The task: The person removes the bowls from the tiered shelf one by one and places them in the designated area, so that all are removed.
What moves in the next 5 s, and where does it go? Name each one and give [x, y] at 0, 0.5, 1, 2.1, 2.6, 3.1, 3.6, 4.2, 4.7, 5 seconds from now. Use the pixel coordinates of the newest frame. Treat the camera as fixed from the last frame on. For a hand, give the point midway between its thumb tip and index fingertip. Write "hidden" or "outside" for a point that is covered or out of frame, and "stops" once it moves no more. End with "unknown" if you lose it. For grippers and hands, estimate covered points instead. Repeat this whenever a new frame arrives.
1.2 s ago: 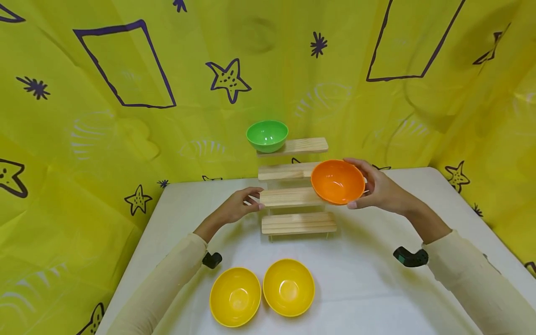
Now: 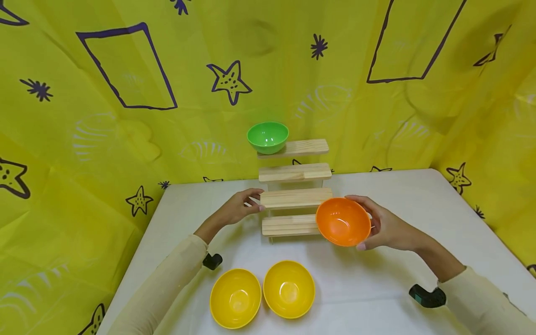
orange plastic bowl: [343, 221] [342, 237] [343, 255] [343, 276] stops
right hand: [355, 222] [354, 237] [356, 253] [354, 273] [355, 277] [355, 277] [368, 257] [354, 194] [317, 159] [303, 149]

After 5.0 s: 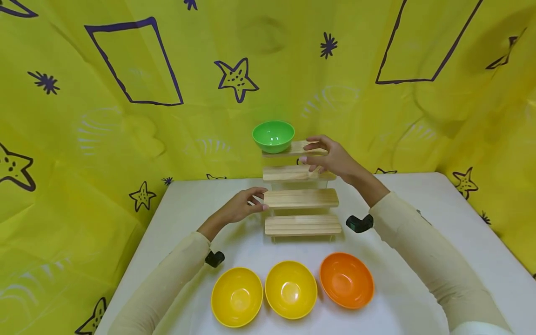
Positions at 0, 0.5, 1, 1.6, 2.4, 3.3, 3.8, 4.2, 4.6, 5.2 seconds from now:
green plastic bowl: [274, 137] [274, 137] [274, 136] [273, 136] [276, 136] [294, 140] [310, 152] [322, 166] [334, 178] [357, 196]
right hand: [309, 149] [297, 137] [288, 133] [282, 132] [285, 134] [304, 139] [321, 151] [333, 165] [345, 178] [367, 197]

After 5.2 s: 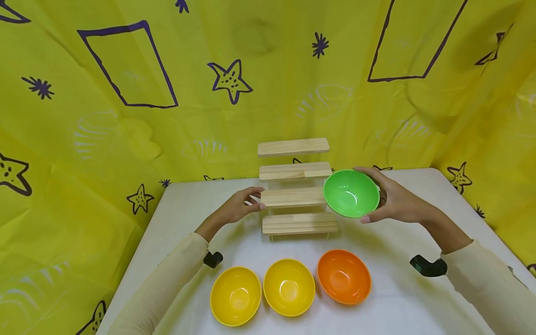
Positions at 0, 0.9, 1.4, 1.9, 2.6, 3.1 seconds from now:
green plastic bowl: [352, 194] [365, 210] [373, 219] [384, 231] [395, 252] [396, 264]
right hand: [362, 194] [376, 210] [384, 219] [396, 231] [406, 253] [408, 263]

